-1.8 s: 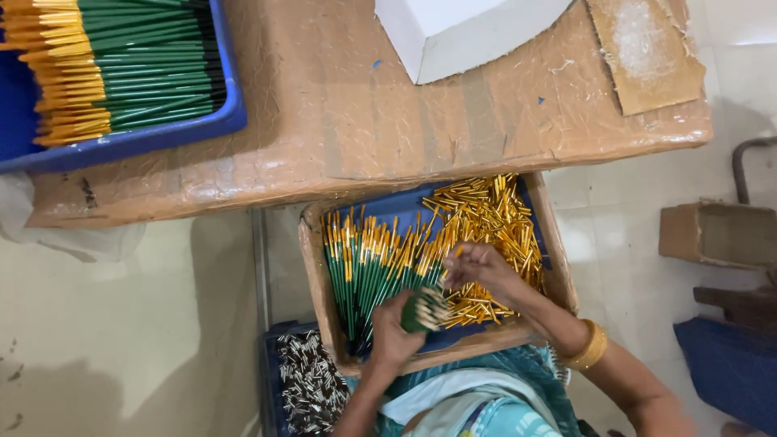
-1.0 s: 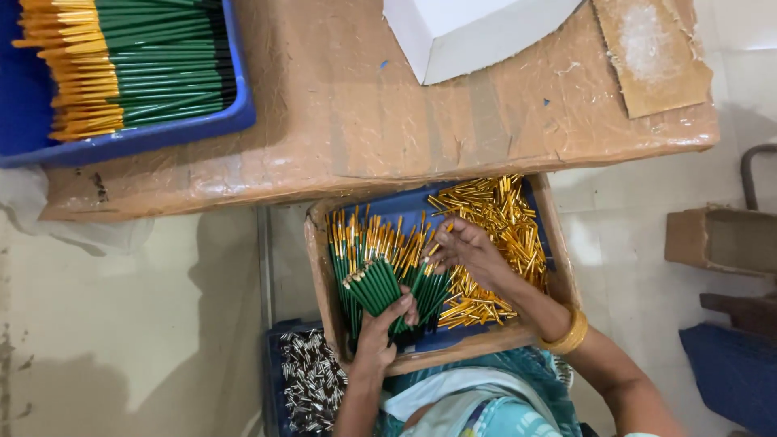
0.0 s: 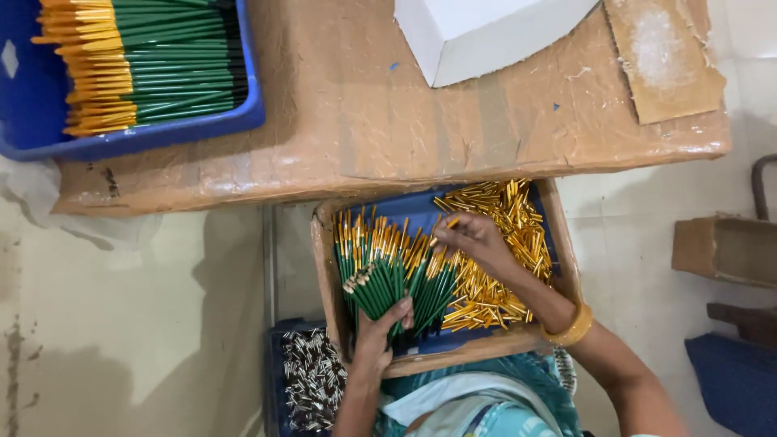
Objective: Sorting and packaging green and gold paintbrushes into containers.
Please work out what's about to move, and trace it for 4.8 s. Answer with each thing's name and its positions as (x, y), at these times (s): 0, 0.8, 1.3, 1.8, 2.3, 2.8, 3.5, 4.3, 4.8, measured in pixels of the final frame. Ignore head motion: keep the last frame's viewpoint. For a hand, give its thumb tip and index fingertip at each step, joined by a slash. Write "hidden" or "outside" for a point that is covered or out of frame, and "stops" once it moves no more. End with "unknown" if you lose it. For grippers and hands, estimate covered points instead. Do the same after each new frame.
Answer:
bundle of green brush handles: (378, 293) (384, 308) (379, 281) (407, 302) (371, 290) (388, 296) (372, 290) (410, 296) (375, 288)
gold-tipped paintbrush: hidden hidden (437, 237) (427, 250) hidden hidden hidden hidden hidden
left hand: (411, 302)/(405, 295) (407, 314)/(395, 308) (407, 294)/(407, 285) (408, 308)/(399, 290) (406, 302)/(399, 295) (420, 302)/(410, 293) (404, 300)/(399, 289) (423, 300)/(413, 284) (399, 297)/(387, 279)
right hand: (441, 233)/(437, 232) (447, 216)/(446, 211) (443, 229)/(437, 232) (423, 238)/(427, 250) (429, 226)/(426, 224) (430, 251)/(429, 257) (464, 202)/(462, 183) (437, 242)/(440, 246) (448, 212)/(447, 204)

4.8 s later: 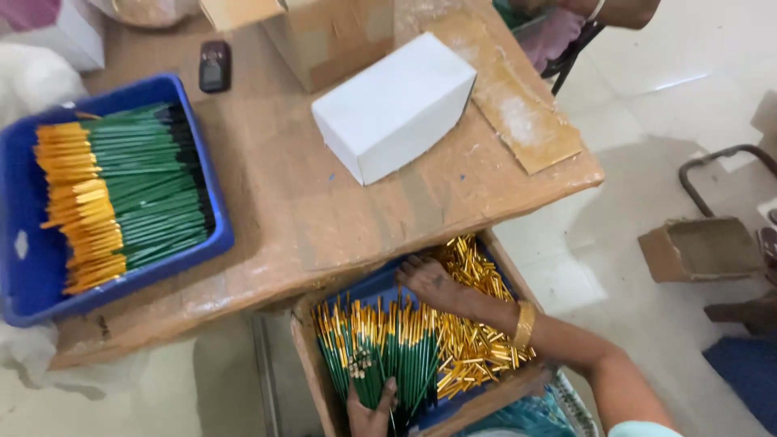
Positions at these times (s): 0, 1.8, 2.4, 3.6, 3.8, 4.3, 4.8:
bundle of green brush handles: (367, 376) (352, 353) (363, 347) (362, 370) (353, 368) (379, 369) (408, 378)
gold-tipped paintbrush: hidden hidden hidden hidden hidden (423, 315) (420, 334)
left hand: (391, 379)/(376, 365) (380, 355)/(371, 347) (393, 351)/(389, 343) (375, 355)/(370, 352) (376, 368)/(373, 363) (404, 370)/(405, 363) (417, 381)/(409, 368)
right hand: (411, 286)/(408, 279) (426, 281)/(411, 271) (427, 292)/(424, 299) (417, 295)/(419, 279) (418, 287)/(410, 278) (424, 305)/(421, 308) (421, 323)/(421, 327)

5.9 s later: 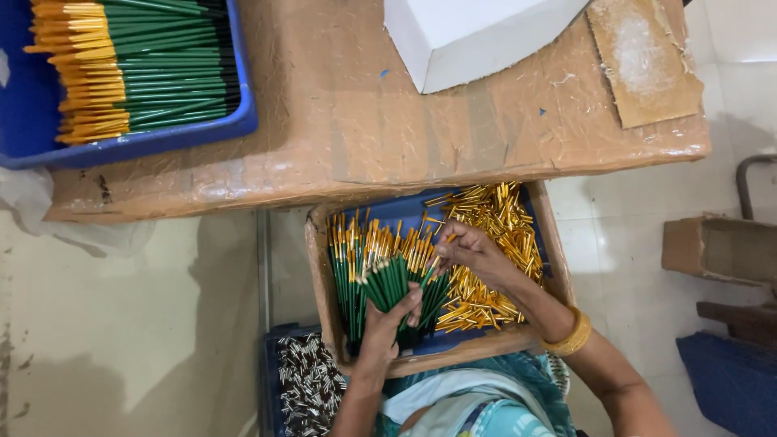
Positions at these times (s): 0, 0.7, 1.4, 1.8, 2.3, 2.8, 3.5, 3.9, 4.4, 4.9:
bundle of green brush handles: (387, 286) (366, 293) (384, 290) (401, 301) (362, 288) (380, 280) (405, 292) (369, 283) (388, 271) (395, 282)
gold-tipped paintbrush: hidden hidden hidden hidden hidden hidden hidden hidden (448, 225) (441, 262)
left hand: (417, 296)/(416, 287) (397, 300)/(392, 283) (416, 302)/(407, 294) (414, 299)/(402, 295) (396, 296)/(389, 283) (410, 294)/(413, 283) (417, 296)/(410, 281) (391, 296)/(389, 289) (413, 283)/(414, 285) (427, 290)/(425, 283)
right hand: (443, 244)/(442, 247) (439, 208)/(435, 199) (439, 243)/(433, 249) (432, 250)/(431, 263) (436, 212)/(438, 207) (440, 241)/(436, 243) (431, 243)/(429, 248) (448, 203)/(448, 200) (452, 228)/(446, 227) (451, 244)/(451, 246)

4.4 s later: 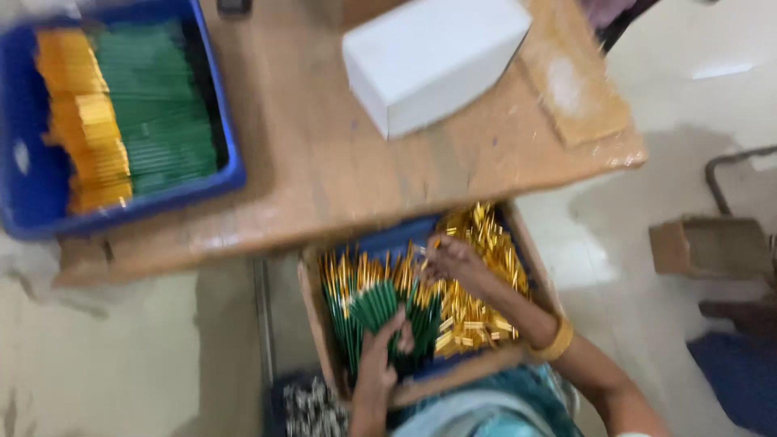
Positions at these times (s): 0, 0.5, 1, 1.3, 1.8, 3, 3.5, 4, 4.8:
bundle of green brush handles: (376, 308) (384, 319) (364, 348) (365, 322) (388, 326) (371, 328) (360, 348) (365, 320) (365, 340)
gold-tipped paintbrush: (426, 259) (424, 293) hidden hidden hidden hidden hidden hidden hidden
left hand: (401, 317)/(403, 319) (414, 322)/(412, 316) (387, 348)/(386, 346) (393, 326)/(393, 316) (409, 330)/(408, 321) (405, 327)/(404, 317) (381, 354)/(378, 344) (393, 326)/(395, 314) (381, 346)/(373, 337)
right hand: (430, 260)/(425, 261) (430, 275)/(431, 278) (428, 259)/(425, 250) (423, 256)/(421, 257) (424, 281)/(423, 285) (417, 279)/(416, 284) (416, 258)/(424, 261) (418, 263)/(416, 268) (446, 240)/(442, 235)

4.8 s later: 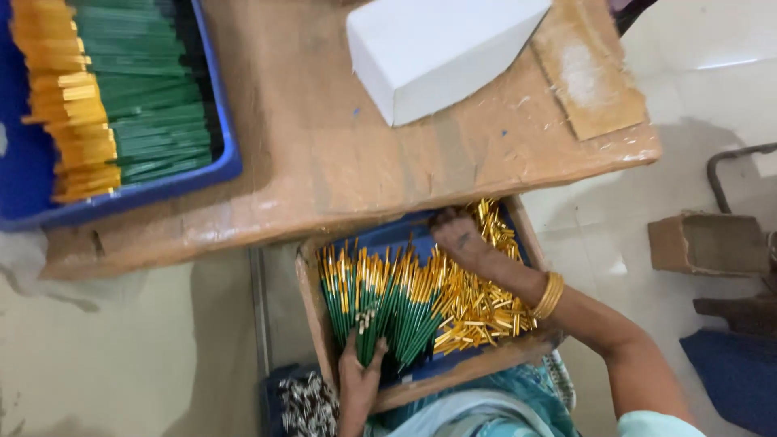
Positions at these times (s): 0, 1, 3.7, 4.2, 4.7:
bundle of green brush handles: (367, 334) (379, 310) hidden (370, 308) (365, 310)
left hand: (383, 341)/(375, 331) (409, 321)/(405, 312) unknown
right hand: (450, 233)/(447, 227) (435, 260)/(433, 265) (451, 340)/(428, 353) (468, 227)/(464, 235) (432, 236)/(423, 230)

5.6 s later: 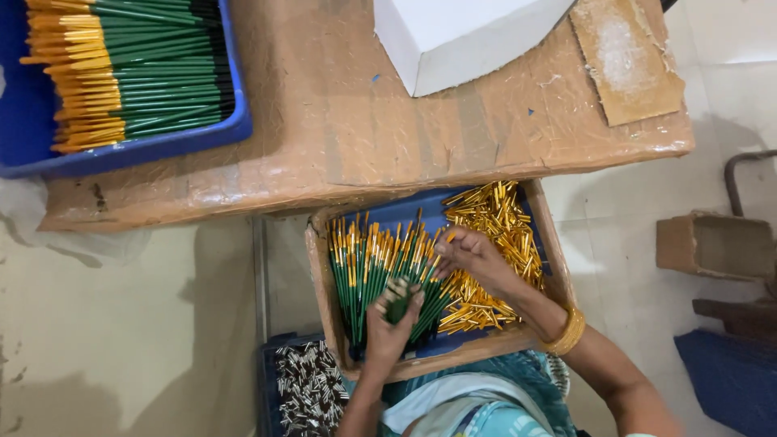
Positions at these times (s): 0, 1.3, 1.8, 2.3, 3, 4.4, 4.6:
bundle of green brush handles: (397, 301) (380, 293) (406, 306) (367, 308) (385, 300) (392, 283) (413, 301)
left hand: (417, 300)/(417, 292) (408, 300)/(412, 287) (418, 307)/(416, 297) (387, 312)/(373, 297) (416, 303)/(415, 293) (422, 293)/(424, 282) (421, 309)/(420, 289)
right hand: (442, 248)/(440, 255) (442, 242)/(438, 246) (436, 256)/(436, 261) (442, 215)/(437, 203) (436, 259)/(435, 263) (451, 239)/(448, 245) (446, 250)/(446, 259)

